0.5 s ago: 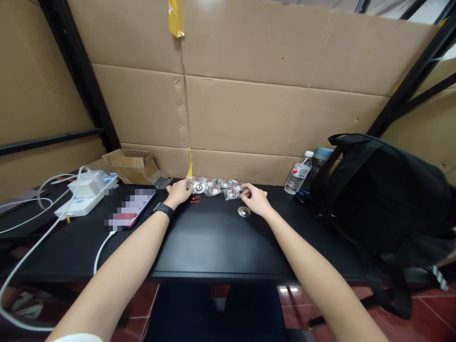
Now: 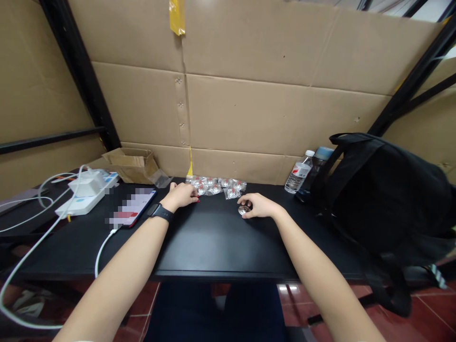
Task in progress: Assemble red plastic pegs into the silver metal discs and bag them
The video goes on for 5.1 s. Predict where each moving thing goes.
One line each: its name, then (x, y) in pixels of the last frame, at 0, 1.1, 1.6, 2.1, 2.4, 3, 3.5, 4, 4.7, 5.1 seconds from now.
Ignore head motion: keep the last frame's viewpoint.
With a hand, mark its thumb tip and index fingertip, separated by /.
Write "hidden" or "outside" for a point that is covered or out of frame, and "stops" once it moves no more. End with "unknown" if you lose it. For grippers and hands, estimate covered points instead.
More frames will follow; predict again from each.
silver metal disc: (244, 208) (235, 193) (233, 194) (229, 195) (229, 194) (225, 207) (223, 212) stops
red plastic peg: (196, 198) (225, 195) (228, 194) (227, 195) (227, 194) (226, 207) (222, 210) stops
red plastic peg: (195, 202) (195, 202) (195, 202) (195, 202) (195, 202) (195, 202) (197, 201) (198, 201) (219, 197) (224, 198)
left hand: (197, 198)/(195, 199) (226, 195)/(227, 197) (226, 194)/(228, 195) (225, 195)/(227, 197) (226, 196)/(226, 197) (230, 216)/(229, 211) (213, 200)/(216, 197) (195, 201)/(196, 201) (216, 197)/(216, 199) (221, 198)/(221, 195)
right hand: (244, 219)/(238, 206) (232, 201)/(233, 190) (230, 201)/(232, 191) (229, 201)/(232, 197) (230, 198)/(230, 199) (231, 205)/(231, 207) (230, 203)/(230, 200) (244, 216)/(238, 204) (248, 219)/(239, 209) (247, 221)/(241, 210)

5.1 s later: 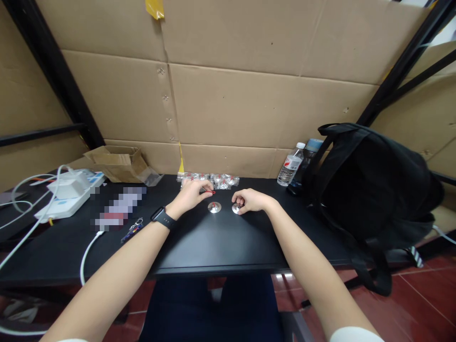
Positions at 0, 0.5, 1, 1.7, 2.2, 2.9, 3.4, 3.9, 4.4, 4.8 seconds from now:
silver metal disc: (237, 207) (239, 207) (227, 191) (223, 189) (220, 189) (224, 193) (228, 201) (231, 203) (237, 202) (237, 202)
red plastic peg: (212, 193) (215, 191) (219, 192) (218, 189) (216, 189) (224, 193) (228, 200) (231, 201) hidden hidden
left hand: (213, 193)/(213, 191) (214, 192)/(216, 189) (217, 190)/(219, 191) (219, 189)/(219, 189) (217, 189)/(218, 191) (223, 192)/(223, 187) (220, 205)/(221, 195) (215, 205)/(216, 206) stops
right hand: (239, 215)/(233, 205) (245, 213)/(233, 205) (226, 199)/(224, 185) (221, 199)/(222, 182) (219, 198)/(221, 186) (225, 195)/(225, 197) (232, 197)/(232, 199) (235, 205)/(229, 203) (241, 201)/(240, 202) (239, 199)/(240, 202)

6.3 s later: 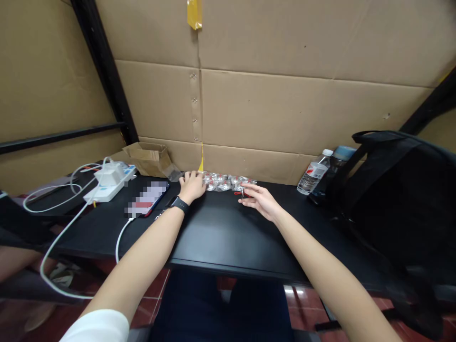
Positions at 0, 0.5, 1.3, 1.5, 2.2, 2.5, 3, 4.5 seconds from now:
silver metal disc: (242, 193) (247, 188) (262, 199) (262, 204) (248, 202) hidden hidden hidden
silver metal disc: (243, 193) (247, 188) (261, 199) (261, 205) (248, 202) (247, 202) (244, 201) (239, 198)
red plastic peg: hidden hidden (265, 197) (264, 202) (248, 200) hidden hidden hidden
clear plastic bag: (175, 176) (190, 166) (244, 201) (244, 202) (244, 205) (246, 206) (245, 207) (240, 199)
left hand: (206, 184)/(204, 179) (193, 173)/(194, 166) (245, 219)/(252, 215) (244, 220)/(253, 215) (243, 223)/(251, 218) (243, 222)/(250, 219) (237, 206)/(240, 202) (235, 201)/(236, 198)
right hand: (244, 191)/(241, 185) (244, 195)/(245, 182) (259, 207)/(255, 197) (260, 215)/(260, 208) (248, 207)/(248, 201) (246, 199)/(248, 196) (253, 211)/(249, 204) (246, 198)/(243, 198)

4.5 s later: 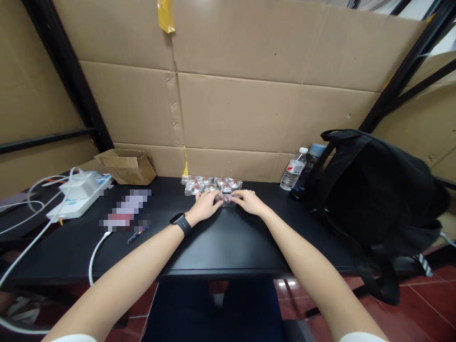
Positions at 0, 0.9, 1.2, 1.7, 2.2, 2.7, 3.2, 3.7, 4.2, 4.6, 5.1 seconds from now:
clear plastic bag: (227, 199) (220, 193) (220, 193) (220, 193) (220, 193) (220, 193) (220, 193) (220, 193) (220, 193) (223, 194) (226, 206)
left hand: (222, 202)/(222, 199) (213, 192)/(213, 186) (221, 203)/(226, 200) (219, 213)/(229, 206) (218, 216)/(229, 207) (224, 213)/(231, 208) (222, 225)/(231, 208) (219, 231)/(230, 208) (216, 208)/(222, 194) (220, 196)/(223, 191) (220, 190)/(223, 196)
right hand: (232, 199)/(229, 198) (233, 205)/(230, 201) (234, 207)/(231, 202) (242, 211)/(236, 202) (243, 215)/(233, 205) (242, 201)/(238, 200) (237, 213)/(237, 197) (237, 215)/(236, 198) unknown

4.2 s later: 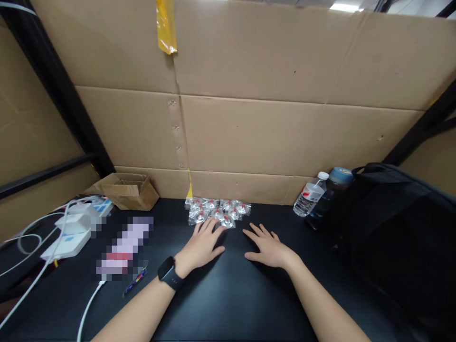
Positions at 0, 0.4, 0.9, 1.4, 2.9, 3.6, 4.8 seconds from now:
silver metal disc: (227, 221) (229, 225) (232, 243) (237, 238) (237, 237) (230, 238) (230, 238)
clear plastic bag: (227, 221) (229, 225) (232, 244) (236, 237) (235, 237) (164, 210) (157, 215)
left hand: (222, 247)/(228, 229) (226, 232)/(229, 224) (227, 229)/(229, 232) (232, 247)/(232, 233) (233, 249)/(234, 233) (167, 218)/(161, 200) (146, 233)/(135, 206)

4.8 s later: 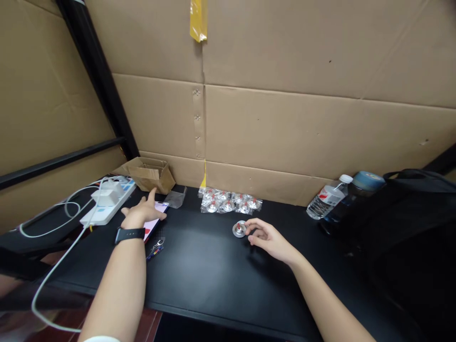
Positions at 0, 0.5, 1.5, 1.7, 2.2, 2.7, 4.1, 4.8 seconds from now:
clear plastic bag: (209, 206) (209, 206) (220, 235) (233, 239) (249, 237) (247, 224) (180, 194) (194, 196)
silver disc with red peg: (211, 206) (211, 206) (224, 232) (236, 235) (247, 242) (246, 248) stops
left hand: (163, 214)/(155, 189) (205, 212)/(211, 196) (228, 217)/(227, 219) (240, 223)/(239, 225) (243, 231)/(246, 223) (242, 224)/(241, 221) (182, 195)/(181, 197) (194, 204)/(193, 201)
right hand: (249, 238)/(244, 226) (247, 240)/(243, 232) (248, 237)/(246, 229) (245, 239)/(244, 233) (254, 229)/(255, 230) (252, 228)/(253, 219) (260, 224)/(261, 214) (254, 227)/(254, 220)

